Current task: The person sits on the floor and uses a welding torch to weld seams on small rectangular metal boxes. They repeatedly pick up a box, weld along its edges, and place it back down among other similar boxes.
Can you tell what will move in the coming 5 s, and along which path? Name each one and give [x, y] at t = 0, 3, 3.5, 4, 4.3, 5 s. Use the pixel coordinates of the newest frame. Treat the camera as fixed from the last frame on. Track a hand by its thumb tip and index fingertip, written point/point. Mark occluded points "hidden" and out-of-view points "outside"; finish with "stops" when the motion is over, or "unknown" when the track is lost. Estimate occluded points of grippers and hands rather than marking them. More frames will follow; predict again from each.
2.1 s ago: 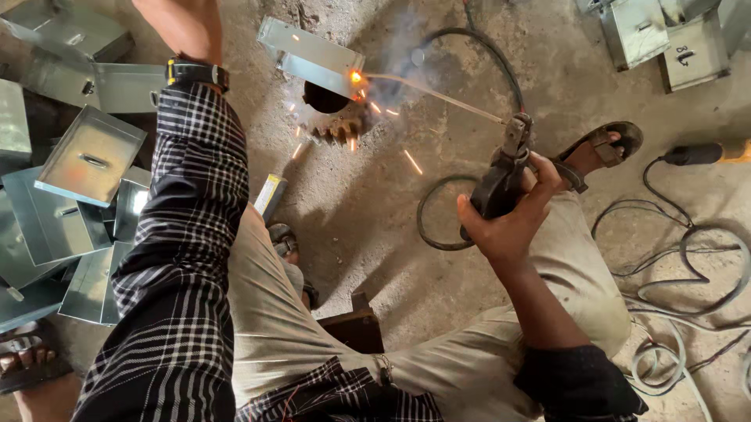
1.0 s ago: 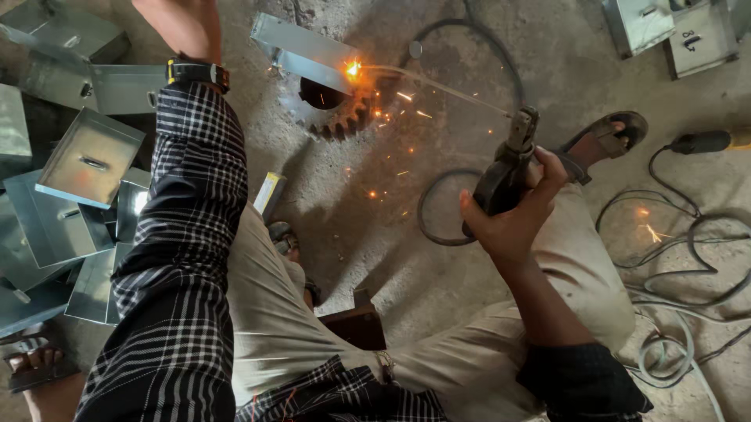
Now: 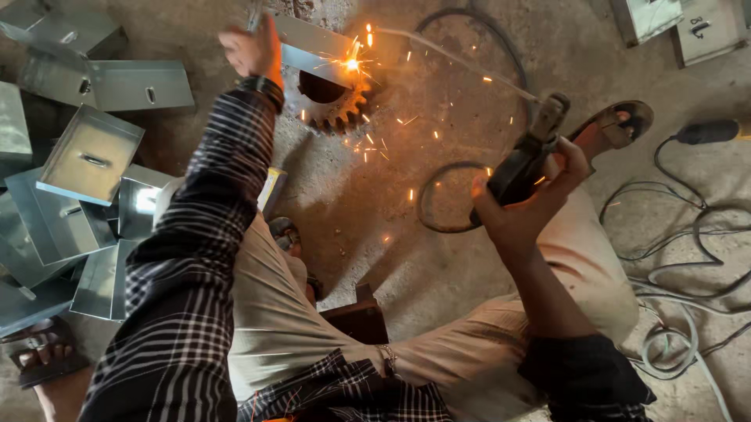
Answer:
black welding electrode holder with rod: [522, 162] [530, 157] outside outside outside [593, 173]
small rectangular metal box: [311, 49] hidden [346, 67] hidden hidden hidden
dark welding glasses with orange arms: [252, 21] hidden outside [250, 89] [238, 135] [217, 218]
right hand: [484, 179]/[558, 144] [486, 168]/[564, 142] [719, 197]/outside outside outside [595, 154]/[624, 147]

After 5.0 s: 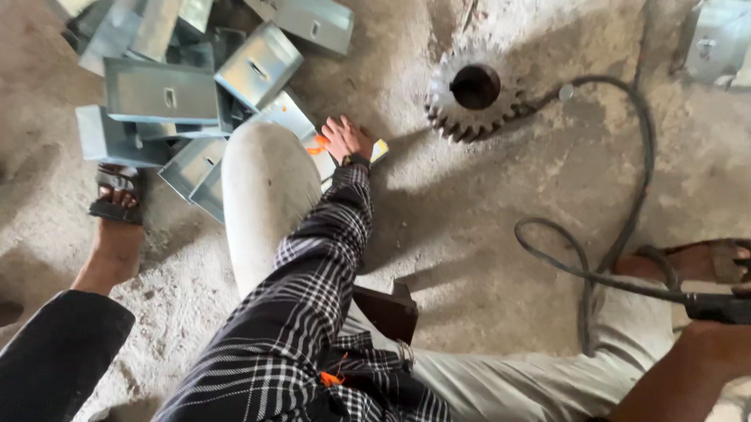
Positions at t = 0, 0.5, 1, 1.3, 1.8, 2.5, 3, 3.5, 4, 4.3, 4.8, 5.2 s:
black welding electrode holder with rod: [725, 308] outside outside [730, 278] [692, 275] [682, 268] [678, 267] [654, 278] [645, 263] [647, 261] [659, 270] [647, 259]
small rectangular metal box: [319, 161] [319, 161] [312, 161] [312, 156] [503, 47] [527, 87] [534, 78] [568, 72] stops
dark welding glasses with orange arms: [319, 143] [327, 165] [319, 176] [313, 182] [461, 90] [464, 113] [464, 85] [382, 16] outside outside [365, 3] [374, 9]
left hand: [369, 131]/[348, 121] [358, 158]/[356, 152] [340, 166]/[332, 168] [339, 143]/[335, 151] [504, 87]/[488, 94] [487, 84]/[485, 79] [487, 46]/[486, 51] outside outside outside outside outside
right hand: [743, 292]/outside [745, 286]/outside [717, 273]/outside [683, 274]/outside [645, 261]/outside [630, 257]/[728, 268] [624, 258]/[721, 268] [603, 264]/[702, 275] [592, 258]/[686, 266] [592, 258]/[684, 258] [605, 263]/[701, 271] [593, 253]/[689, 262]

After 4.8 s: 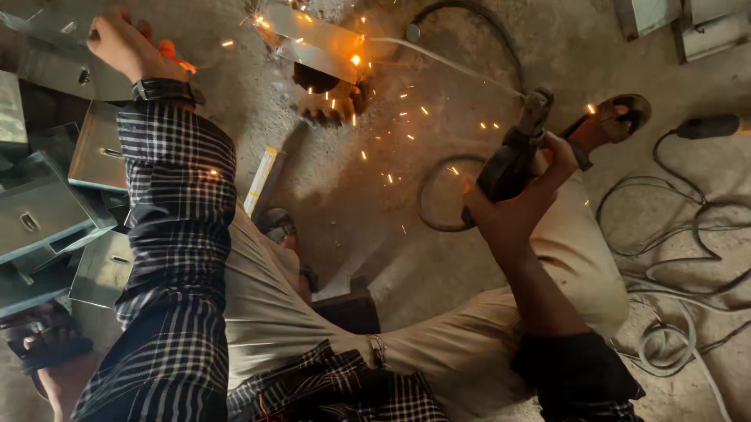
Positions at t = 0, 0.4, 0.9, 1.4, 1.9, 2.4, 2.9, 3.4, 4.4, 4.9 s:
black welding electrode holder with rod: [514, 156] [503, 151] [502, 148] [536, 151] [529, 152] [515, 157] [503, 152] [497, 149] [521, 144] [512, 146]
small rectangular metal box: [312, 40] [312, 40] [312, 40] [312, 40] [307, 57] [315, 56] [309, 56] [309, 56] [312, 53] [314, 77]
dark welding glasses with orange arms: [168, 50] [177, 52] [180, 47] [198, 37] [220, 27] [245, 14] hidden hidden [232, 20] [274, 68]
left hand: [113, 14]/[115, 30] [124, 12]/[123, 23] outside/[125, 3] [223, 7]/[212, 19] [298, 14]/[297, 9] [322, 40]/[322, 32] unknown
right hand: [474, 173]/[541, 139] [463, 170]/[532, 135] [464, 170]/[529, 135] [491, 168]/[566, 138] [484, 170]/[555, 143] [472, 175]/[540, 147] [461, 170]/[528, 141] [457, 168]/[522, 137] [475, 161]/[544, 136] [467, 165]/[537, 139]

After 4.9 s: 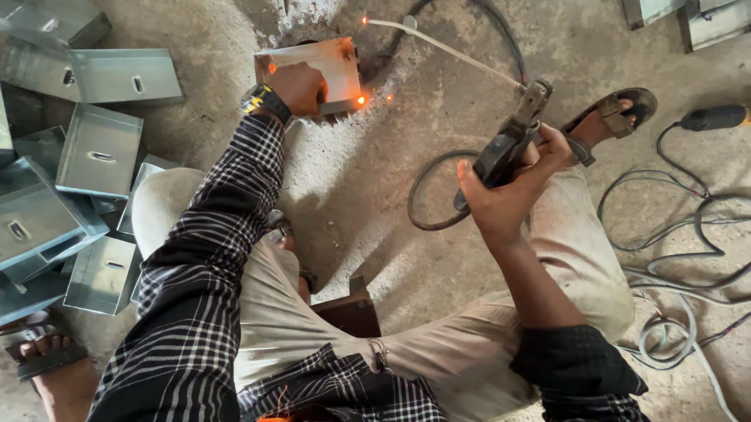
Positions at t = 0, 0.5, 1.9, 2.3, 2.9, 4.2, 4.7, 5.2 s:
black welding electrode holder with rod: [508, 143] [513, 147] [499, 143] [502, 143] [509, 147] [495, 151] [497, 148] [594, 144]
small rectangular metal box: [310, 77] [324, 87] [300, 30] [303, 34] [308, 40] [305, 50] [313, 52] [318, 53]
dark welding glasses with orange arms: [270, 68] [264, 45] hidden hidden [288, 44] hidden hidden hidden
left hand: [319, 107]/[319, 101] [300, 59]/[307, 57] outside outside [287, 13]/[284, 9] unknown
right hand: [465, 162]/[533, 135] [469, 164]/[538, 134] [459, 166]/[522, 129] [460, 169]/[525, 131] [466, 166]/[536, 138] [458, 172]/[518, 138] [458, 171]/[522, 139] [542, 156]/[630, 142]

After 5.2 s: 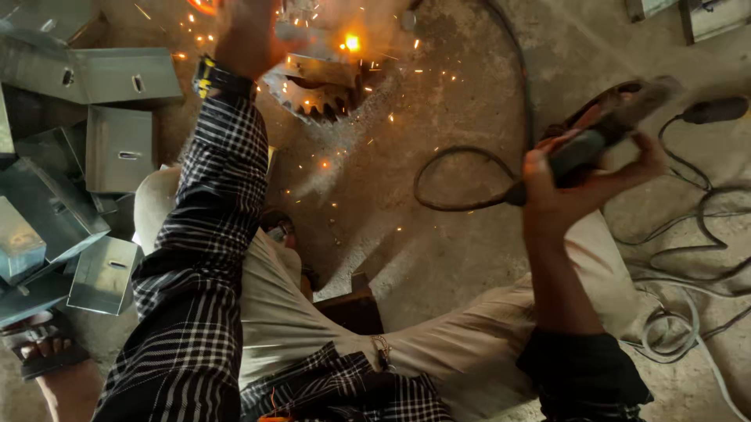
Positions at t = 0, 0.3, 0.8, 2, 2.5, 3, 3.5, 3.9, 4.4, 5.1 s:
black welding electrode holder with rod: [590, 141] [687, 163] outside outside [651, 160] [650, 137] [555, 120] [526, 136] [505, 144] [498, 141]
small rectangular metal box: [311, 56] [314, 56] [417, 58] hidden hidden hidden hidden hidden hidden hidden
small rectangular metal box: hidden hidden hidden [213, 174] [213, 200] [236, 163] [307, 40] [325, 19] stops
dark welding glasses with orange arms: hidden [226, 14] outside [230, 189] [210, 189] [188, 190] [260, 14] [225, 8] outside outside
right hand: [539, 154]/[627, 139] [646, 164]/outside outside [739, 186]/outside [702, 141]/[680, 138] [623, 132]/[654, 120] [517, 133]/[595, 97] [486, 153]/[553, 116] [470, 159]/[533, 120] [464, 157]/[524, 118]

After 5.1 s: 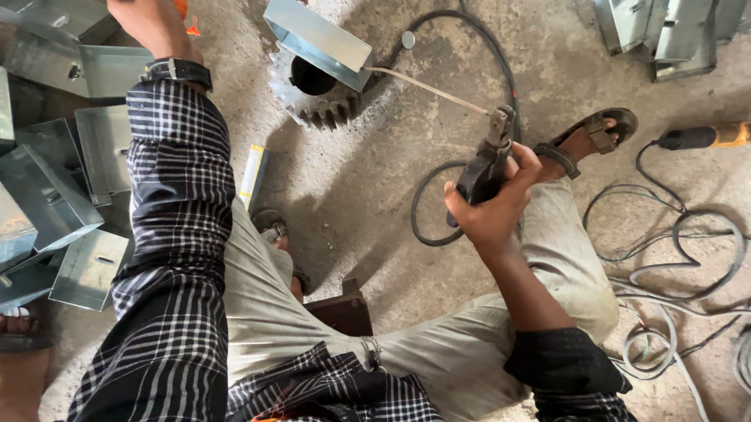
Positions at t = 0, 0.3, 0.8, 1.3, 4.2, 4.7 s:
black welding electrode holder with rod: [485, 166] [483, 165] [483, 162] [508, 167] [503, 156] [491, 157]
small rectangular metal box: [319, 43] [319, 43] [319, 43] [319, 43] [316, 63] [315, 60]
dark welding glasses with orange arms: [182, 12] [181, 14] [189, 12] hidden [222, 15] [264, 28]
left hand: outside outside outside [259, 13]/[243, 12] [310, 66]/[301, 15] [303, 81]/[305, 80]
right hand: [452, 180]/[510, 145] [451, 181]/[508, 147] [452, 179]/[507, 143] [468, 179]/[534, 155] [464, 171]/[528, 145] [454, 170]/[520, 140]

